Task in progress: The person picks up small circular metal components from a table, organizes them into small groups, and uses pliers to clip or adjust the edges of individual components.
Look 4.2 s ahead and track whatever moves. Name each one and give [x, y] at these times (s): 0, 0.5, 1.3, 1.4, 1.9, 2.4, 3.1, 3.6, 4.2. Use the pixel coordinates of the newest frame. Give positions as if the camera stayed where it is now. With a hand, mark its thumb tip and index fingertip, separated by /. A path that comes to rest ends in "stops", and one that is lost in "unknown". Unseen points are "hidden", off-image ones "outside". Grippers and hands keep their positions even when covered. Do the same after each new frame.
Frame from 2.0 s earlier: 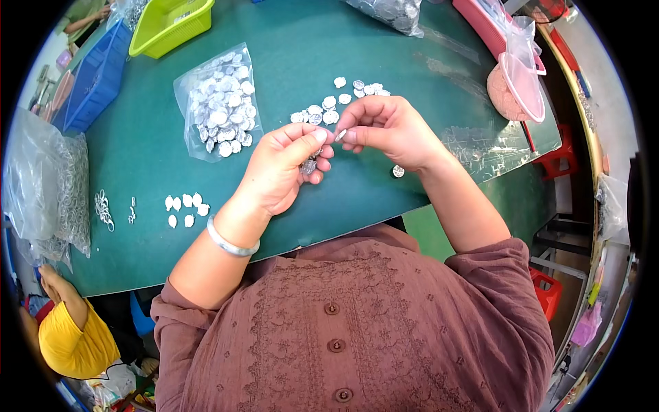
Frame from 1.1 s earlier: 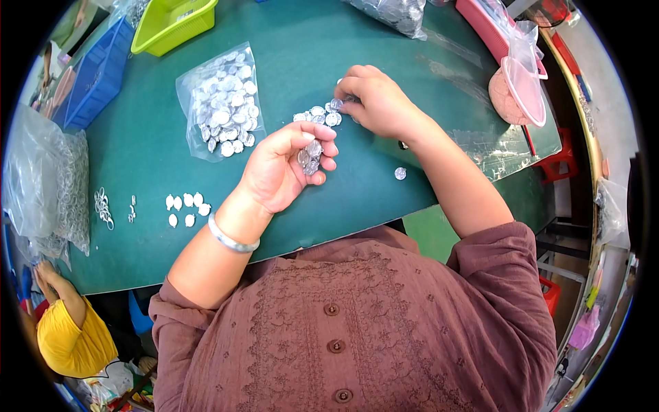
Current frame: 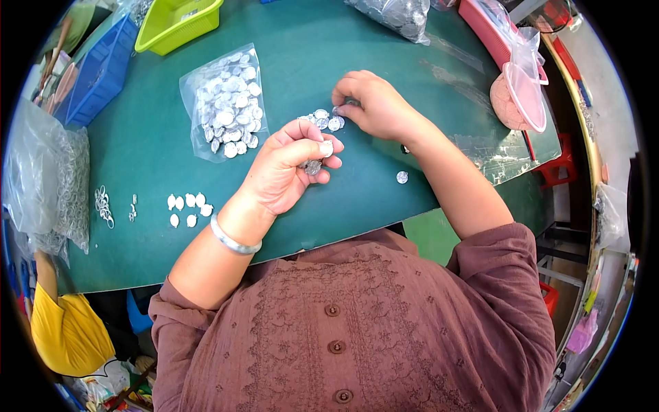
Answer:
small silver metal disc: [337, 110] [331, 124] hidden hidden hidden hidden hidden hidden hidden
small silver metal disc: hidden hidden hidden hidden [339, 125] [339, 122] [338, 122] [330, 136] hidden
left hand: [323, 141]/[322, 141] [315, 124]/[334, 136] [309, 128]/[320, 132] [309, 128]/[321, 129] [323, 132]/[329, 136] [316, 127]/[325, 128] [322, 128]/[329, 132] [320, 128]/[330, 136] [315, 130]/[325, 135]
right hand: [344, 106]/[337, 96] [346, 130]/[331, 91] [346, 127]/[338, 113] [345, 126]/[341, 114] [342, 132]/[338, 122] [345, 126]/[342, 116] [348, 120]/[345, 117] [347, 137]/[343, 131] [374, 119]/[366, 110]

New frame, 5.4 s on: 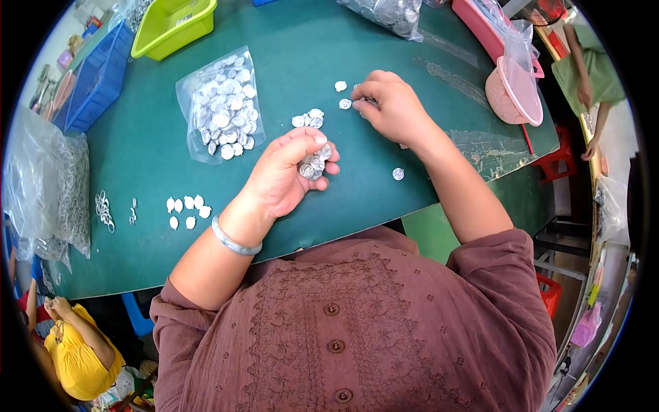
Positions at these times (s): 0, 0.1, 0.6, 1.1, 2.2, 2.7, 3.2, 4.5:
small silver metal disc: [345, 104] [345, 104] [332, 129] [336, 134] hidden hidden hidden hidden
small silver metal disc: [341, 85] [341, 85] [341, 85] [341, 85] [331, 136] hidden hidden hidden
right hand: [359, 103]/[357, 97] [355, 103]/[352, 96] [348, 130]/[345, 125] [349, 139]/[345, 111] [347, 137]/[348, 132] [371, 80]/[365, 71] [362, 88]/[358, 82] [370, 99]/[370, 92]

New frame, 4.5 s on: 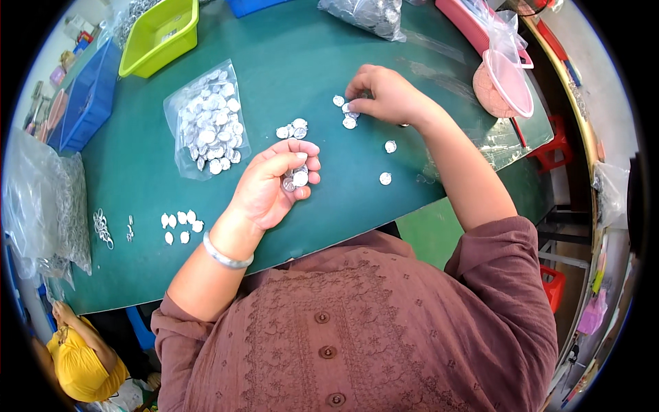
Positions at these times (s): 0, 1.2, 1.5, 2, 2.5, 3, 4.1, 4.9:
small silver metal disc: [338, 101] [338, 101] [340, 101] [333, 101] [319, 157] [316, 160] hidden hidden
small silver metal disc: [347, 108] [303, 162] hidden hidden hidden hidden hidden hidden
small silver metal disc: hidden hidden [352, 113] [352, 113] [350, 112] [348, 111] [306, 163] hidden
small silver metal disc: hidden hidden hidden hidden hidden hidden [347, 110] [322, 152]
right hand: [354, 104]/[354, 97] [334, 134]/[330, 128] [347, 97]/[339, 92] [345, 106]/[345, 99] [348, 137]/[343, 131] [360, 112]/[358, 105] [354, 110]/[349, 101] [337, 150]/[322, 116]

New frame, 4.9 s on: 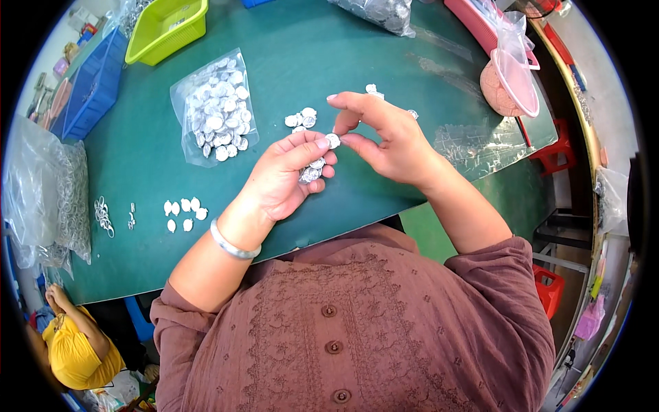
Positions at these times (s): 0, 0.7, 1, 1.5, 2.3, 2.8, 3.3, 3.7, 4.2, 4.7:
small silver metal disc: [332, 141] [316, 151] hidden hidden hidden hidden hidden hidden hidden hidden
small silver metal disc: [355, 116] [354, 117] [351, 119] [333, 145] hidden hidden hidden hidden hidden hidden
small silver metal disc: hidden hidden hidden hidden [376, 101] [340, 128] [332, 139] [320, 148] hidden hidden
small silver metal disc: hidden hidden hidden hidden hidden [375, 97] [375, 97] [373, 96] [343, 128] [333, 143]
left hand: [323, 138]/[328, 143] [308, 145]/[315, 139] [314, 142]/[328, 136] [323, 139]/[336, 144] [314, 139]/[327, 142] [318, 136]/[335, 139] [320, 138]/[329, 140] [308, 138]/[319, 142] [314, 130]/[335, 136] [324, 144]/[328, 143]
right hand: [347, 140]/[333, 104] [365, 112]/[362, 107] [360, 119]/[360, 113] [351, 148]/[349, 143] [379, 101]/[379, 96] [356, 131]/[352, 125] [382, 109]/[380, 103] [378, 99]/[379, 92] [364, 135]/[358, 127] [387, 100]/[387, 94]

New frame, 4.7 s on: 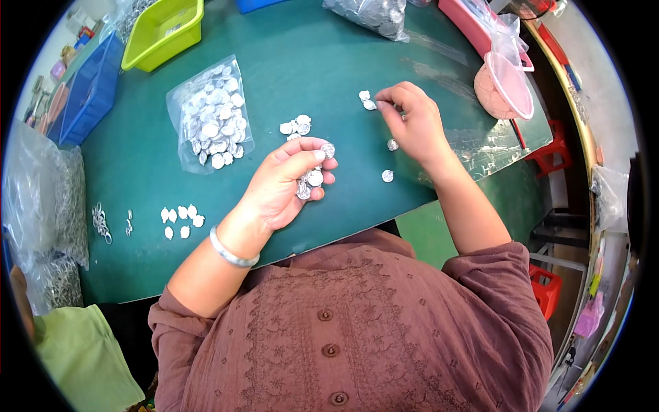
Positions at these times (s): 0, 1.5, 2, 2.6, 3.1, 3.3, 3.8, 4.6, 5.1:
handful of silver metal discs: [310, 182] [306, 180] [304, 178] [309, 183] [262, 194] [216, 180] hidden hidden hidden
small silver metal disc: [369, 105] [319, 154] hidden hidden hidden hidden hidden hidden hidden
small silver metal disc: [364, 95] [364, 95] [350, 104] [329, 148] hidden hidden hidden hidden hidden
small cluster of silver metal discs: [297, 127] [297, 127] [297, 127] [297, 127] [297, 127] [297, 127] [302, 141] [332, 154] [334, 156]
left hand: [319, 151]/[323, 150] [313, 150]/[319, 151] [309, 142]/[321, 151] [320, 148]/[324, 146] [270, 160]/[277, 159] [215, 147]/[223, 142] [221, 92]/[216, 84] [262, 180]/[267, 166] [296, 180]/[301, 172]
right hand: [381, 106]/[381, 100] [381, 93]/[375, 84] [361, 110]/[361, 102] [344, 150]/[343, 139] [337, 128]/[330, 119] [320, 126]/[308, 113] [312, 145]/[297, 132] [326, 143]/[316, 135] [325, 143]/[313, 133]

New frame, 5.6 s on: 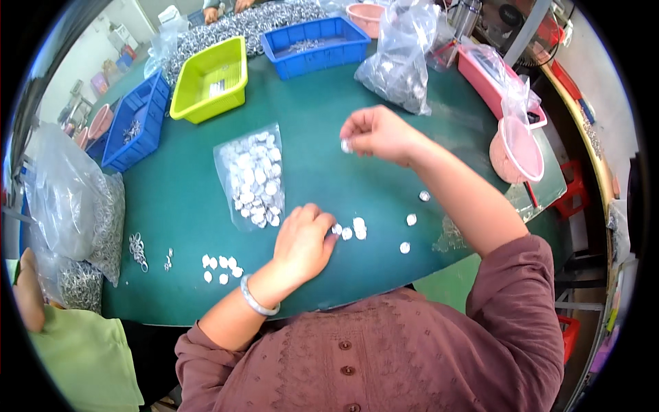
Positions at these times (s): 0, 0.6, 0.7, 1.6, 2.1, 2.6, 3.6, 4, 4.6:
small silver metal disc: [337, 229] [337, 229] [338, 229] [334, 226] [329, 226] [326, 221] [328, 223] [324, 230] [318, 240]
small silver metal disc: [347, 234] [347, 234] [347, 234] [348, 234] [346, 230] [347, 222] [338, 229] [341, 224] [322, 234]
left hand: [332, 235]/[331, 224] [336, 239]/[329, 224] [339, 238]/[332, 223] [328, 221]/[335, 209] [325, 221]/[332, 209] [321, 216]/[336, 211] [320, 211]/[339, 210] [331, 222]/[339, 218] [323, 223]/[323, 221]
right hand: [347, 146]/[344, 140] [333, 107]/[329, 105] [359, 170]/[349, 163] [358, 228]/[352, 226] [356, 228]/[357, 223] [357, 219]/[356, 216] [353, 229]/[350, 226] [354, 217]/[352, 216] [371, 229]/[365, 220]

